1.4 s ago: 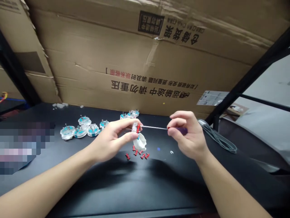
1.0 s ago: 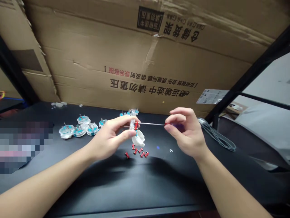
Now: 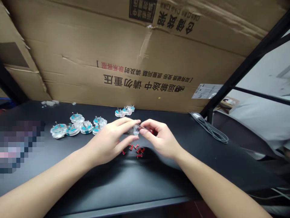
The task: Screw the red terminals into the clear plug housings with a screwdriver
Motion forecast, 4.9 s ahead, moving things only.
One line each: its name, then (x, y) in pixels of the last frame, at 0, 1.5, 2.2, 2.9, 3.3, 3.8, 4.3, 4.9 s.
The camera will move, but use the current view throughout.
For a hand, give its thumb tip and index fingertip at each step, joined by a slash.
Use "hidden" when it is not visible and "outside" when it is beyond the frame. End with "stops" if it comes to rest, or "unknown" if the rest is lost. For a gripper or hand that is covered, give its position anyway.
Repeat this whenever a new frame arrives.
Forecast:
purple-handled screwdriver: (149, 130) (148, 123) (150, 128) (153, 128) (158, 126) (156, 123) (153, 122) (152, 120)
clear plug housing with white lid: (135, 130) (126, 122) (128, 129) (130, 134) (129, 129) (127, 127) (126, 125) (127, 126)
left hand: (136, 136)/(140, 125) (129, 128)/(128, 120) (132, 129)/(135, 120) (134, 127)/(136, 129) (132, 127)/(134, 123) (131, 126)/(133, 121) (129, 124)/(131, 117) (131, 127)/(133, 120)
right hand: (139, 131)/(138, 132) (147, 124)/(147, 132) (151, 127)/(152, 136) (151, 126)/(153, 128) (157, 121)/(160, 111) (157, 123)/(164, 108) (157, 124)/(162, 108) (154, 123)/(152, 122)

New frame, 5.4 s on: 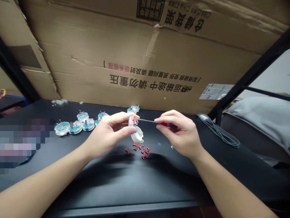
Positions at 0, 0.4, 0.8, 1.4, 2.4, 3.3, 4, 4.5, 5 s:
purple-handled screwdriver: (157, 122) (159, 124) (162, 122) (160, 121) (151, 126) (152, 126) (146, 125) (154, 126) (149, 127)
clear plug housing with white lid: (134, 127) (136, 133) (133, 124) (132, 124) (137, 129) (140, 134) (140, 131) stops
red terminal with screws: (135, 121) (137, 123) (134, 121) (134, 120) (141, 130) (144, 133) (144, 130) (144, 133) (143, 130)
left hand: (138, 128)/(140, 122) (139, 127)/(139, 133) (135, 127)/(138, 120) (134, 129)/(137, 122) (139, 136)/(144, 122) (142, 141)/(148, 128) (142, 138)/(146, 130) (143, 139)/(147, 126) (143, 138)/(145, 127)
right hand: (159, 125)/(155, 123) (159, 123)/(160, 130) (165, 118)/(158, 119) (161, 124)/(168, 112) (144, 128)/(143, 138) (143, 133)/(145, 137) (145, 129)/(144, 136) (144, 132)/(145, 135) (144, 135)/(145, 137)

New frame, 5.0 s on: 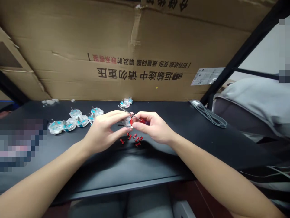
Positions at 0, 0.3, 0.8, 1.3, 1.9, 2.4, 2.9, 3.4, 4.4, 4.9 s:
purple-handled screwdriver: (136, 117) (140, 117) (138, 119) (143, 116) (143, 113) (147, 111) (143, 109) (143, 115) (144, 116) (141, 125)
clear plug housing with white lid: (128, 122) (124, 125) (120, 122) (122, 122) (105, 122) (94, 126) (81, 130) stops
clear plug housing with white lid: (125, 104) (125, 104) (125, 104) (125, 104) (125, 104) (125, 106) (119, 110) (118, 112) (120, 119) (121, 121)
red terminal with screws: (132, 121) (131, 123) (131, 122) (127, 136) (123, 149) stops
red terminal with screws: hidden hidden hidden hidden hidden hidden hidden (121, 111) (122, 112) (125, 122)
left hand: (131, 128)/(133, 118) (131, 131)/(134, 118) (132, 130)/(132, 118) (130, 125)/(130, 113) (109, 124)/(111, 120) (128, 110)/(128, 105) (123, 112)/(123, 109) (121, 115)/(122, 108) (123, 115)/(128, 111) (123, 127)/(128, 120)
right hand: (131, 125)/(133, 127) (131, 124)/(133, 125) (130, 127)/(133, 129) (133, 122)/(137, 122) (143, 115)/(142, 118) (147, 112)/(145, 114) (142, 108)/(143, 114) (143, 113)/(147, 120) (142, 115)/(145, 122) (137, 126)/(150, 136)

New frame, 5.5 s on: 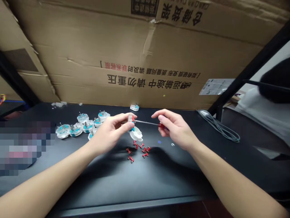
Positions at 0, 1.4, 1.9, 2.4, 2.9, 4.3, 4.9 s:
purple-handled screwdriver: (159, 125) (160, 120) (160, 116) (157, 119) (160, 120) (158, 125) (148, 125)
clear plug housing with white lid: (133, 126) (132, 124) (131, 120) (132, 123) (134, 129) (133, 123) (118, 128)
red terminal with screws: (133, 119) (132, 118) (130, 116) (131, 119) (134, 122) (139, 130) hidden
left hand: (135, 122)/(138, 121) (135, 124)/(136, 117) (133, 123)/(135, 113) (134, 125)/(136, 114) (136, 126)/(137, 127) (136, 128)/(137, 114) (118, 131)/(124, 125)
right hand: (157, 116)/(154, 117) (168, 113)/(168, 104) (163, 119)/(159, 116) (161, 120)/(156, 119) (162, 120)/(159, 115) (149, 126)/(151, 130) (145, 127)/(147, 131)

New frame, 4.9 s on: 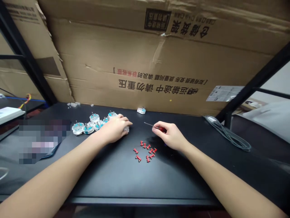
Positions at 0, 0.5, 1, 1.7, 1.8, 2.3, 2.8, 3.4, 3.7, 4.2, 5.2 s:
purple-handled screwdriver: (156, 127) (157, 123) (157, 122) (163, 118) (163, 118) (161, 121) (162, 122) (164, 126) (165, 128) (164, 130) (169, 128)
clear plug housing with white lid: (141, 111) (142, 111) (143, 111) (144, 112) (144, 112) (144, 118) (143, 115) (147, 122) (152, 129) (146, 126) (137, 127)
red terminal with screws: hidden hidden hidden hidden hidden hidden (144, 114) (143, 116) (147, 122) (146, 123) (143, 122)
left hand: (127, 131)/(132, 126) (143, 117)/(144, 113) unknown
right hand: (153, 129)/(154, 133) (157, 124)/(155, 130) (157, 124)/(156, 129) (163, 120)/(161, 125) (163, 119)/(161, 125) (161, 121)/(160, 127) (161, 122)/(161, 128) (164, 125)/(164, 133) (165, 128)/(164, 136) (163, 129)/(164, 138) (169, 121)/(166, 119)

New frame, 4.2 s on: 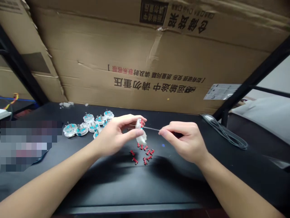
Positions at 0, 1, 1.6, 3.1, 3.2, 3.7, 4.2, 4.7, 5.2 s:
purple-handled screwdriver: (161, 131) (167, 129) (173, 125) (166, 128) (164, 129) (166, 126) (165, 126) (163, 131) (170, 127)
red terminal with screws: (142, 124) (140, 123) (143, 123) (140, 122) (140, 123) (143, 126) (142, 126) (143, 131) (141, 125)
left hand: (145, 131)/(147, 122) (143, 129)/(142, 129) (146, 130)/(145, 128) (143, 130)/(142, 122) (143, 131)/(143, 123) (145, 135)/(146, 125) (145, 134)/(146, 124) (143, 139)/(148, 132) (144, 132)/(144, 126)
right hand: (161, 130)/(162, 140) (167, 122)/(164, 119) (176, 121)/(181, 108) (165, 131)/(161, 128) (165, 132)/(160, 130) (166, 127)/(161, 125) (165, 128)/(160, 126) (161, 129)/(163, 139) (175, 118)/(169, 121)

